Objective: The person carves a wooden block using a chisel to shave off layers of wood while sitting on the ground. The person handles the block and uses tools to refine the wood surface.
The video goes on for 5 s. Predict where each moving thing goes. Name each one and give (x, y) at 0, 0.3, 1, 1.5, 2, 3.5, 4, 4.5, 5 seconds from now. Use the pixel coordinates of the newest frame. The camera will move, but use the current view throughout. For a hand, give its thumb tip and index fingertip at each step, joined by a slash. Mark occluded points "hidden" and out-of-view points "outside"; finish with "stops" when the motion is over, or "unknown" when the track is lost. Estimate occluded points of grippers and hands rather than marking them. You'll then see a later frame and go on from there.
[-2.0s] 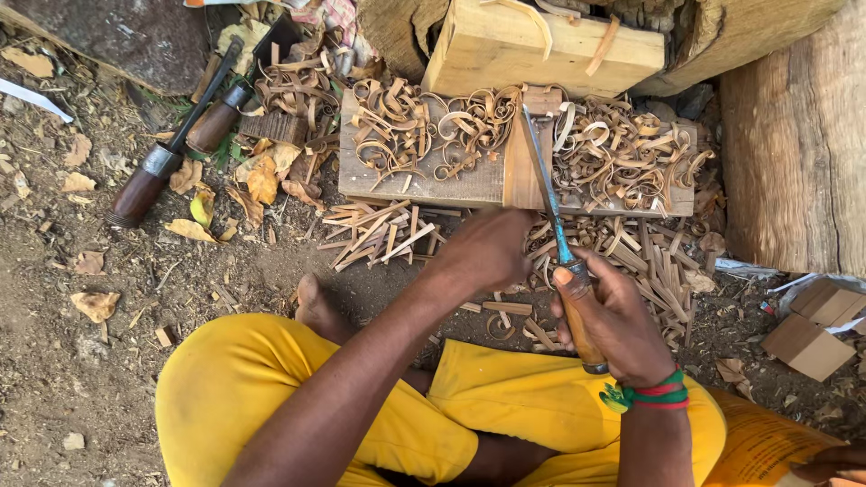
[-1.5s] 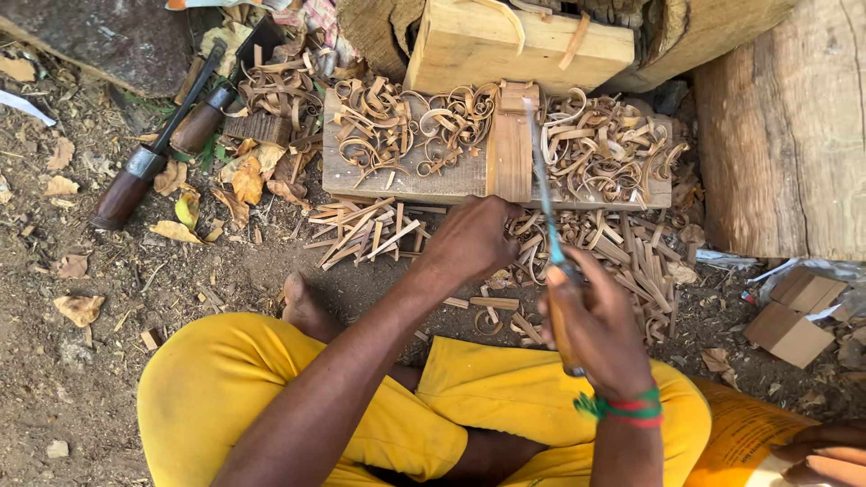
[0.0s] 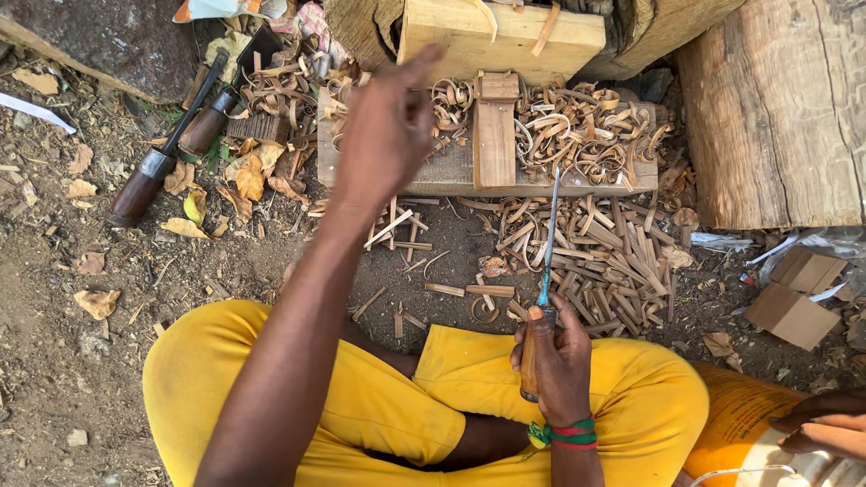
wide flat chisel with wooden handle: (545, 279) (542, 280) (540, 289) (540, 293) (543, 293) (532, 303) (507, 295) stops
small thin wooden strip: hidden (477, 117) (502, 143) (503, 140) hidden (495, 139) (489, 146) stops
left hand: (419, 108)/(435, 52) (473, 142)/(484, 91) (504, 160)/(508, 133) (506, 151)/(507, 122) (491, 172)/(505, 150) (473, 179)/(500, 148) (454, 189)/(489, 157) (462, 193)/(485, 157) (468, 187)/(493, 159)
right hand: (536, 314)/(536, 293) (530, 315)/(531, 296) (533, 322)/(530, 301) (533, 326)/(529, 305) (535, 327)/(532, 305) (520, 345)/(527, 316) (495, 351)/(518, 315) stops

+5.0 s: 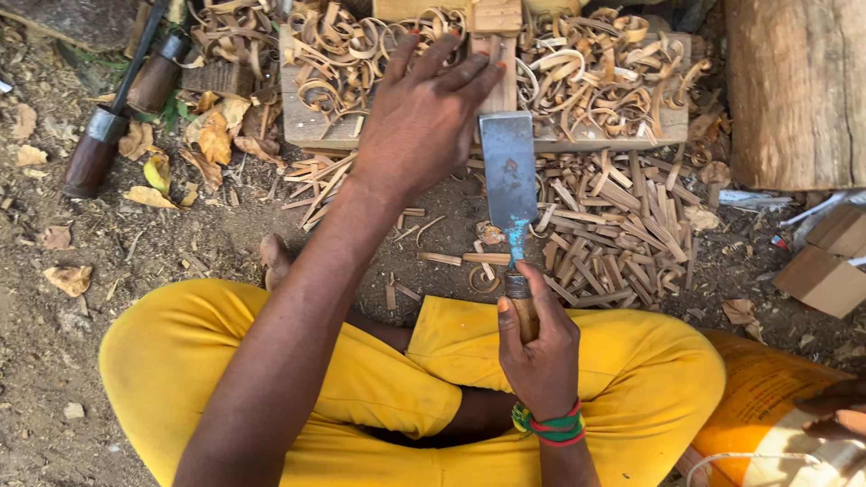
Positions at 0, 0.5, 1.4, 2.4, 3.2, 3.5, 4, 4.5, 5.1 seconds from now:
wide flat chisel with wooden handle: (516, 234) (514, 230) (537, 244) (501, 221) stops
left hand: (467, 106)/(498, 68) (471, 100)/(501, 66) (489, 109)/(491, 83) (444, 109)/(485, 71) (450, 108)/(485, 71) stops
right hand: (502, 297)/(521, 262) (499, 294)/(518, 260) (522, 307)/(540, 269) (487, 293)/(513, 252) (482, 286)/(506, 246) stops

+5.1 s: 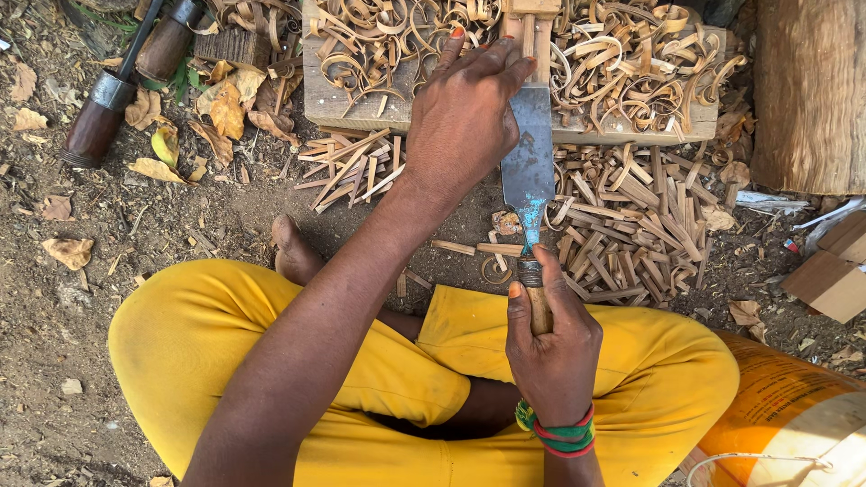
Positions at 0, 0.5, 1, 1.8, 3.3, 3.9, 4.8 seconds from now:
wide flat chisel with wooden handle: (530, 215) (535, 213) (523, 152) (563, 220) (532, 204) (532, 201) (522, 167)
left hand: (487, 101)/(526, 63) (524, 167)/(535, 126) (529, 110)/(547, 64) (479, 83)/(524, 41) (494, 79)/(519, 43) (492, 84)/(523, 42) (531, 112)/(535, 70)
right hand: (515, 285)/(537, 249) (515, 277)/(531, 230) (505, 213)/(534, 167) (542, 287)/(566, 249) (518, 277)/(539, 237) (515, 276)/(537, 237) (503, 232)/(527, 181)

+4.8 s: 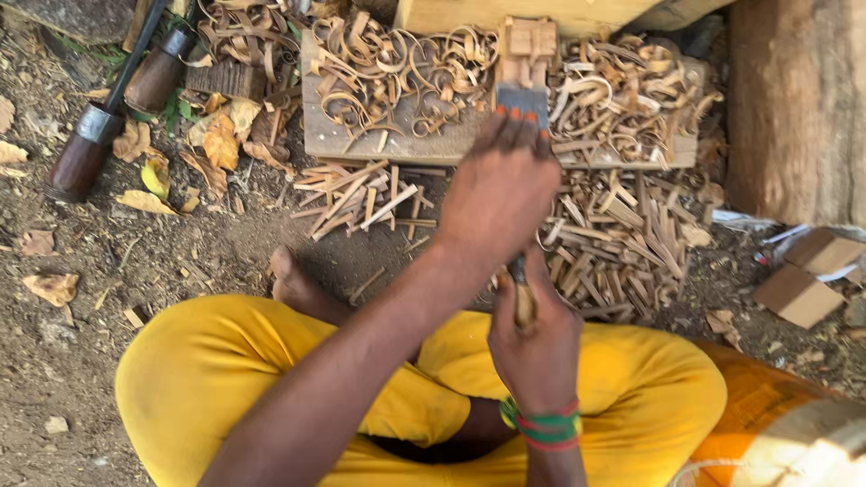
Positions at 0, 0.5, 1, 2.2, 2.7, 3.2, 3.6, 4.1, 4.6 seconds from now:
wide flat chisel with wooden handle: (521, 216) (547, 245) (555, 255) (535, 251) (530, 248) (527, 248) (548, 242) (535, 247) (515, 193)
left hand: (528, 165)/(531, 126) (470, 126)/(495, 113) (508, 145)/(522, 112) (513, 148)/(517, 106) (486, 136)/(515, 103) (489, 137)/(515, 101) (485, 139)/(514, 99) (512, 187)/(521, 161) (506, 177)/(507, 163)
right hand: (505, 277)/(526, 231) (545, 281)/(546, 240) (536, 315)/(554, 283) (518, 320)/(537, 282) (513, 317)/(534, 281) (512, 320)/(531, 282) (540, 304)/(556, 273) (523, 311)/(537, 277) (499, 250)/(523, 205)

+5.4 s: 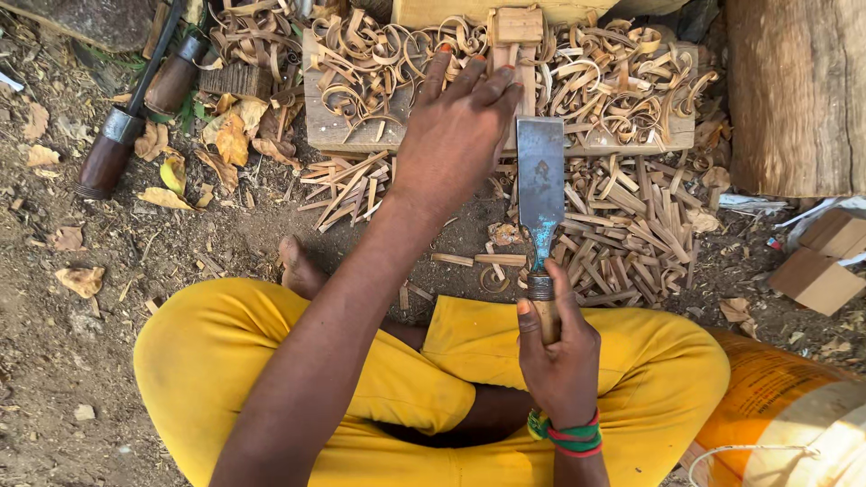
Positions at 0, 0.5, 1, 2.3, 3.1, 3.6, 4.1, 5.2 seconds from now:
wide flat chisel with wooden handle: (541, 238) (551, 237) (581, 184) (527, 188) (575, 243) (542, 229) (538, 229) (523, 226)
left hand: (490, 118)/(508, 89) (489, 114)/(509, 94) (506, 114)/(510, 100) (518, 154)/(519, 127) (499, 124)/(523, 94) (480, 117)/(509, 87) (497, 106)/(512, 84) (479, 126)/(516, 80)
right hand: (520, 303)/(546, 263) (531, 302)/(553, 264) (561, 252)/(587, 209) (514, 259)/(529, 215) (556, 294)/(571, 259) (527, 294)/(546, 259) (516, 294)/(544, 256) (508, 299)/(529, 254)

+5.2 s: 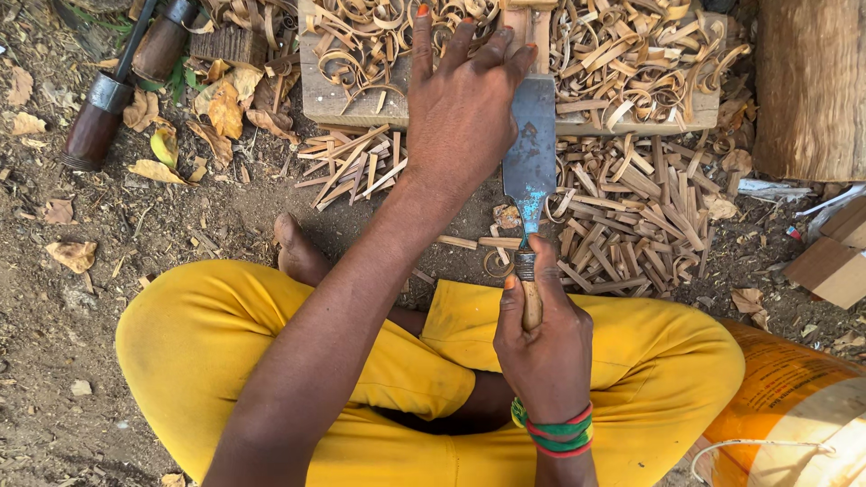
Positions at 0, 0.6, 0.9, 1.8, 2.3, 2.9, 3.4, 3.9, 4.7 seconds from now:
wide flat chisel with wooden handle: (530, 204) (519, 148) (578, 202) (534, 209) (533, 209) (538, 208) (540, 207) (531, 146) (578, 221)
small thin wooden strip: (529, 38) (525, 41) (523, 43) (529, 39) (528, 38) (529, 37) (529, 40) (520, 37) (504, 31)
left hand: (487, 97)/(529, 46) (521, 104)/(531, 62) (479, 71)/(515, 49) (486, 91)/(524, 53) (489, 91)/(526, 52) (487, 97)/(524, 53) (531, 155)/(539, 119) (525, 105)/(531, 58) (468, 40)/(496, 8)
right hand: (512, 281)/(536, 234) (500, 217)/(526, 159) (546, 271)/(575, 227) (516, 278)/(540, 237) (514, 279)/(541, 240) (522, 271)/(544, 236) (527, 275)/(547, 236) (512, 215)/(535, 173) (558, 275)/(577, 245)

